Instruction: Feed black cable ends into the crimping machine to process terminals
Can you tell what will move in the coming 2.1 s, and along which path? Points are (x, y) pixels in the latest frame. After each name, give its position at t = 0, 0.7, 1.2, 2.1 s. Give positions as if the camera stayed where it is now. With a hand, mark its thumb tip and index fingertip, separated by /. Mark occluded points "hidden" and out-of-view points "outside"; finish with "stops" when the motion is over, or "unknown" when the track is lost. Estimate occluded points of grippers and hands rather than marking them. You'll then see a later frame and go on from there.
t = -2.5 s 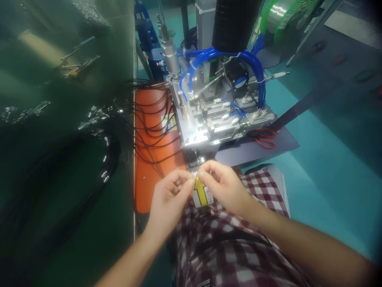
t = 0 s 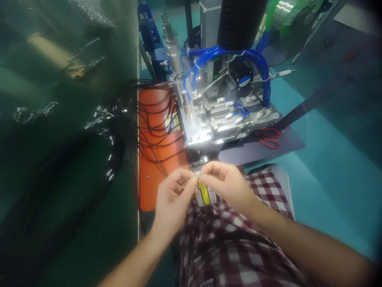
right hand: (199, 177)/(201, 180) (202, 173)/(203, 179) (206, 168)/(206, 175) (203, 171)/(204, 175)

